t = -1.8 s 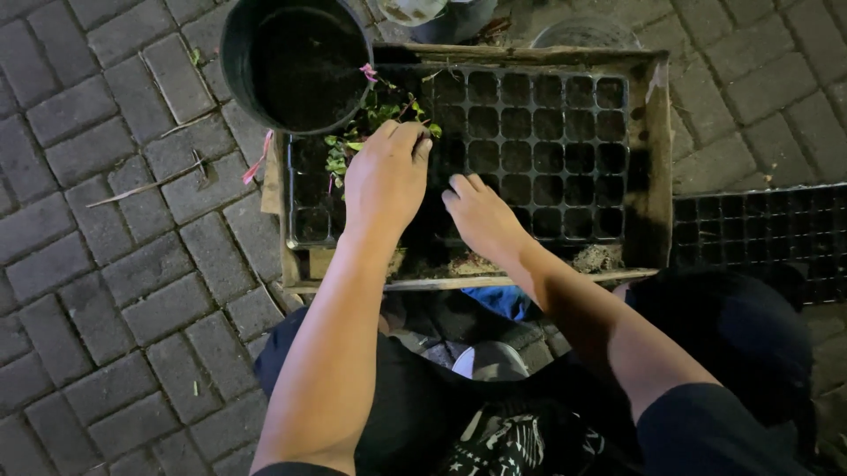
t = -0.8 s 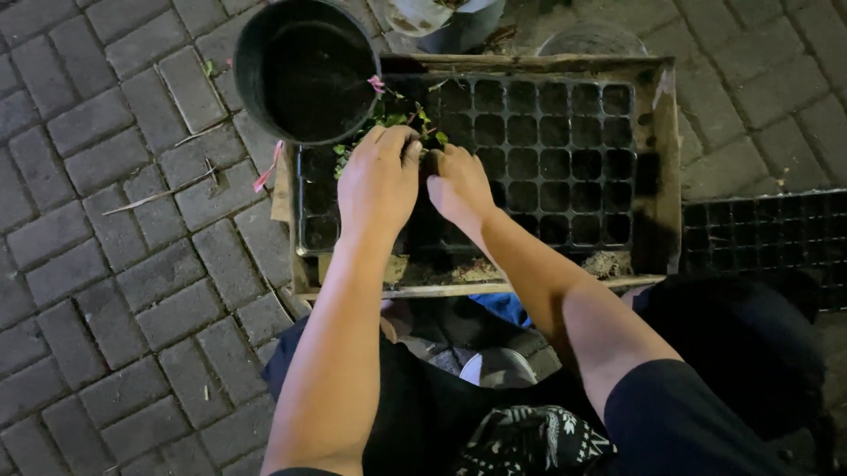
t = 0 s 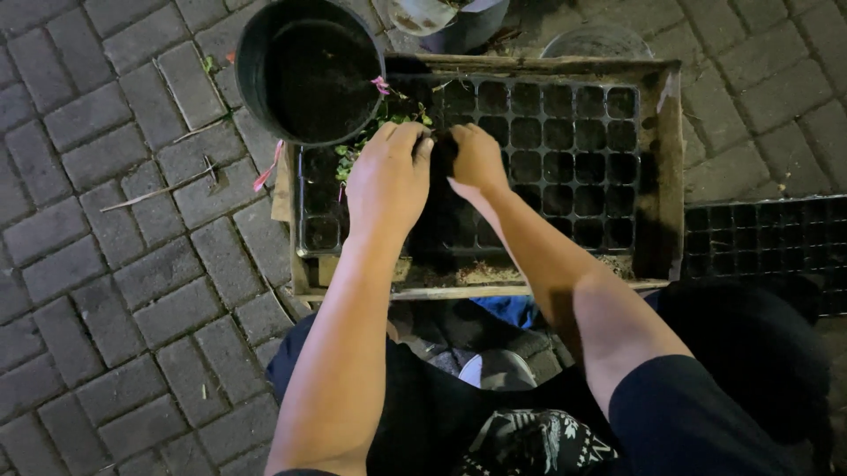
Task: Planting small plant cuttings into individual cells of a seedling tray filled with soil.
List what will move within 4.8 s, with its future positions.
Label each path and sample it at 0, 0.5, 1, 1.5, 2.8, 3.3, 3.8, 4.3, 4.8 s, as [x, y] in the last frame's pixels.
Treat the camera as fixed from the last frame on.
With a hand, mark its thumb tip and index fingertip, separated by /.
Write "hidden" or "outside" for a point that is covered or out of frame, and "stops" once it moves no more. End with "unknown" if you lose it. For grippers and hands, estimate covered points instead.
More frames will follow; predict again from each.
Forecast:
left hand: [425, 140]/[423, 137] [425, 143]/[423, 140] [433, 149]/[429, 144] [442, 159]/[434, 152] [452, 188]/[448, 178] [515, 207]/[511, 203] [476, 221]/[466, 190] [474, 237]/[472, 200] [489, 243]/[495, 211]
right hand: [460, 154]/[451, 134] [471, 171]/[468, 156] [449, 248]/[462, 215] [466, 229]/[476, 192] [552, 183]/[574, 165] [519, 213]/[521, 205] [605, 185]/[594, 175] [554, 197]/[553, 189] [551, 219]/[539, 213]

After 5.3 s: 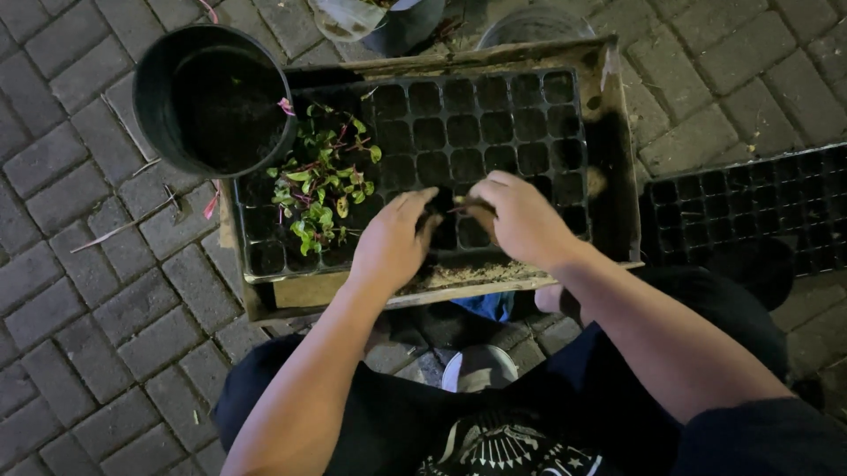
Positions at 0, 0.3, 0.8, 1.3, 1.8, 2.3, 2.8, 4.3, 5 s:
small reddish stem cutting: [457, 209] [439, 200] [400, 181] [427, 200] [443, 213] [388, 182] [383, 179] [401, 188] [415, 205]
left hand: [431, 226]/[436, 194] [416, 216]/[422, 199] [389, 198]/[386, 191] [400, 216]/[411, 197] [409, 244]/[426, 213] [381, 194]/[377, 191] [376, 196]/[374, 188] [391, 206]/[388, 196] [402, 221]/[401, 211]
right hand: [471, 208]/[473, 201] [441, 197]/[449, 184] [432, 245]/[437, 219] [430, 207]/[438, 184] [451, 221]/[458, 217] [433, 251]/[434, 239] [423, 249]/[418, 231] [461, 227]/[464, 193] [453, 204]/[461, 178]

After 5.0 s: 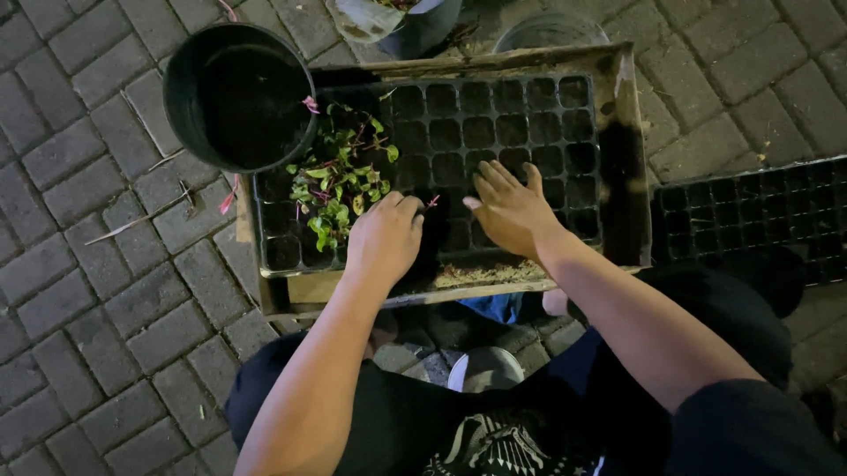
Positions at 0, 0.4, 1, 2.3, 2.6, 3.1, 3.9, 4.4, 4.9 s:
small reddish stem cutting: [431, 202] [424, 202] [416, 186] [406, 179] [404, 185] [408, 179] [411, 213] [463, 244] [457, 224]
left hand: [418, 218]/[417, 208] [409, 220]/[408, 211] [403, 202]/[401, 196] [393, 195]/[391, 189] [393, 194]/[391, 189] [395, 195]/[395, 191] [404, 237]/[399, 222] [456, 266]/[452, 251] [441, 254]/[445, 235]
right hand: [468, 203]/[475, 178] [444, 218]/[447, 184] [456, 173]/[468, 134] [413, 190]/[405, 141] [409, 176]/[402, 136] [428, 146]/[443, 118] [517, 183]/[522, 172] [476, 234]/[473, 205] [467, 234]/[470, 208]

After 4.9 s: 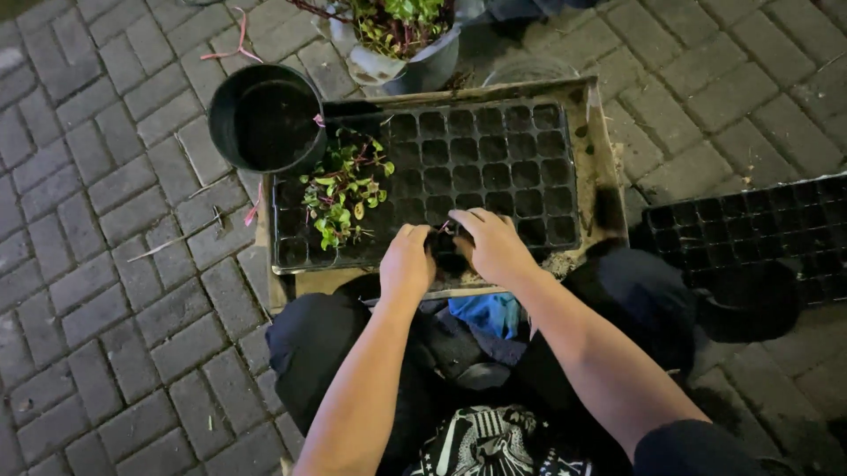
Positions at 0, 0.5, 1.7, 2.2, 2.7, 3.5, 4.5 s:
small reddish stem cutting: [443, 227] hidden [450, 213] [439, 205] [443, 214] [442, 207] hidden
left hand: [425, 250]/[431, 235] [429, 237]/[427, 231] [445, 216]/[446, 214] [426, 211]/[429, 209] [431, 218]/[434, 217] [431, 218]/[431, 218] [432, 229]/[439, 219]
right hand: [454, 239]/[457, 217] [472, 226]/[472, 215] [456, 211]/[461, 201] [472, 230]/[463, 215] [467, 219]/[463, 208] [486, 217]/[486, 211] [446, 218]/[454, 207]

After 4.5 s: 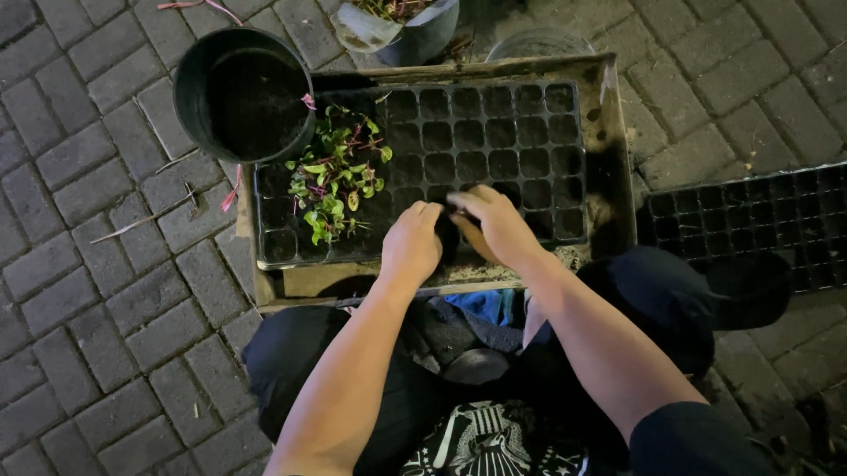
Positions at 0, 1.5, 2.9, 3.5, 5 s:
small reddish stem cutting: hidden [449, 209] [460, 192] [462, 187] [430, 167]
left hand: [435, 226]/[441, 215] [434, 217]/[437, 213] [438, 205]/[437, 200] [454, 203]/[456, 195] [419, 178]/[427, 169]
right hand: [447, 210]/[456, 197] [476, 208]/[478, 201] [451, 207]/[450, 194] [463, 194]/[461, 185] [469, 197]/[473, 163]

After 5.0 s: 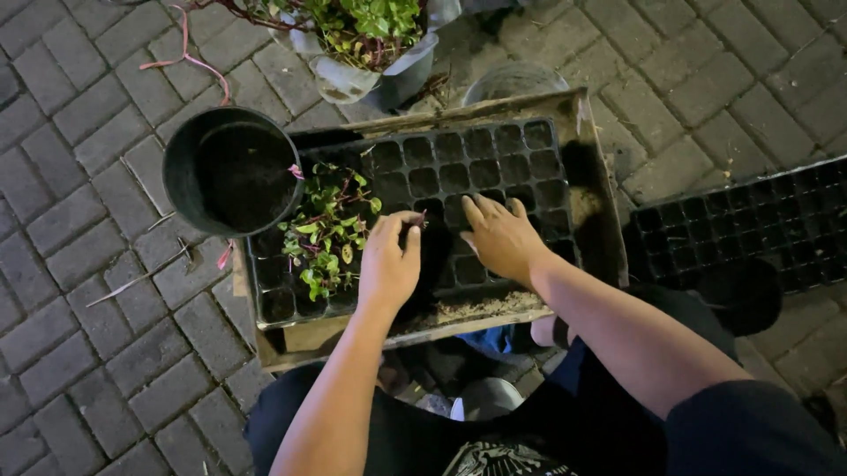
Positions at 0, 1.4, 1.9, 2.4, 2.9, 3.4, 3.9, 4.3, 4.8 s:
small reddish stem cutting: [422, 217] [420, 219] [425, 222] [441, 235] [424, 212] stops
left hand: [413, 229]/[419, 218] [411, 231]/[412, 228] [415, 234]/[417, 233] [434, 243]/[431, 236] [419, 228]/[421, 222] stops
right hand: [462, 236]/[463, 201] [491, 212]/[490, 212] [508, 207]/[502, 203] [449, 241]/[443, 226] [512, 208]/[506, 203] [493, 225]/[481, 209] [492, 208]/[486, 183] [493, 215]/[477, 178] [479, 210]/[472, 196]

